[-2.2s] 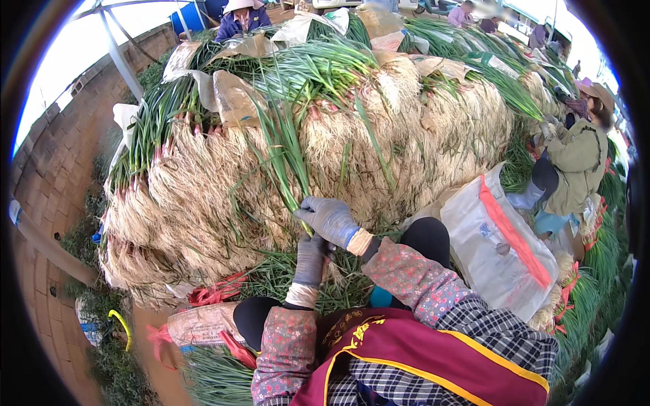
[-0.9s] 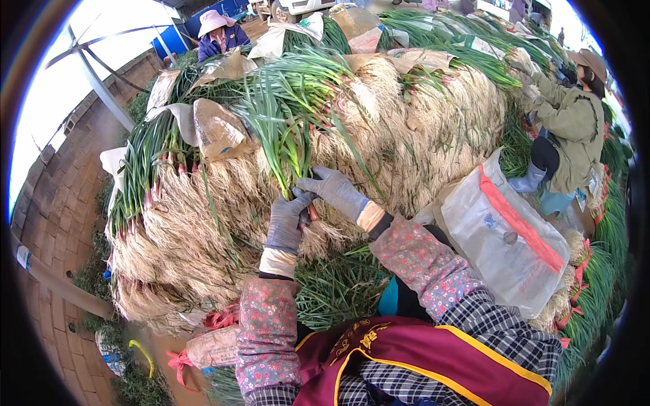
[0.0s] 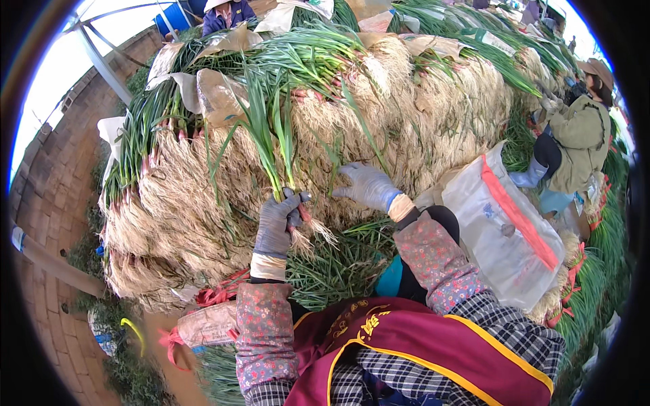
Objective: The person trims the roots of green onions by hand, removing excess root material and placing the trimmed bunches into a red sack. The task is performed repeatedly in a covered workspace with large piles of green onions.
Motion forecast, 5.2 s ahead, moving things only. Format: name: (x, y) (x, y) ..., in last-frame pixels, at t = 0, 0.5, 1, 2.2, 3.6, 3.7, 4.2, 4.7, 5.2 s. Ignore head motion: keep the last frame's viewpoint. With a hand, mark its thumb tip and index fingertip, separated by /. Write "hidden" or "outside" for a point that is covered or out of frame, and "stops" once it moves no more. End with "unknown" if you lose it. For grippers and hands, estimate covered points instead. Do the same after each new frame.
bunch of green onions: (278, 171) (282, 174) (281, 177) (241, 146) (238, 139) (255, 140) (245, 169) (248, 181) (251, 186)
handful of green onions: hidden hidden hidden (281, 82) (277, 118) (276, 120) (273, 137) (277, 147) (282, 152)
left hand: (296, 194)/(302, 198) (299, 198)/(312, 207) (302, 199)/(310, 204) (281, 154)/(288, 146) (279, 147)/(286, 150) (293, 149)/(297, 151) (285, 181)/(292, 180) (288, 194)/(299, 192) (289, 196)/(303, 200)
right hand: (338, 177)/(344, 164) (324, 166)/(318, 182) (299, 178)/(293, 184) (307, 98)/(316, 90) (292, 127)/(298, 139) (291, 126)/(295, 139) (292, 142)/(285, 148) (290, 148)/(281, 160) (297, 156)/(290, 165)

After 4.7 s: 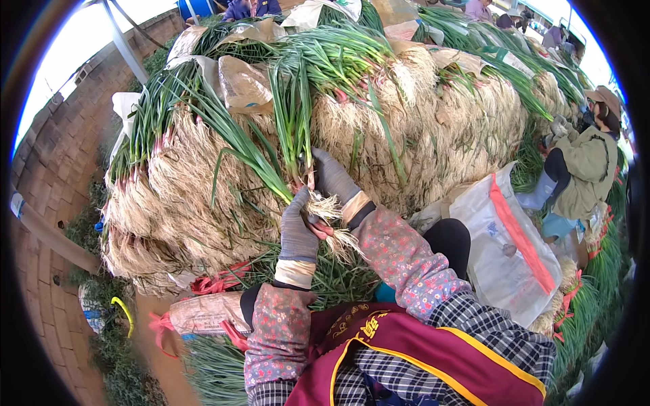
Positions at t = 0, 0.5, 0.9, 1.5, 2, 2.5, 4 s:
bunch of green onions: (264, 173) (267, 178) (268, 185) (268, 189) (272, 188) (256, 188) (267, 144)
handful of green onions: (297, 142) (301, 148) (303, 155) (301, 159) (302, 147) (298, 160) hidden
left hand: (303, 190)/(314, 190) (305, 193)/(317, 199) (305, 199)/(318, 200) (310, 207)/(317, 201) (310, 207)/(295, 196) (294, 204)/(300, 201) (313, 155)/(322, 144)
right hand: (310, 145)/(298, 156) (315, 153)/(308, 161) (319, 143)/(311, 145) (320, 133)/(313, 138) (301, 194)/(306, 179) (338, 203)/(341, 207) (393, 73)/(404, 63)

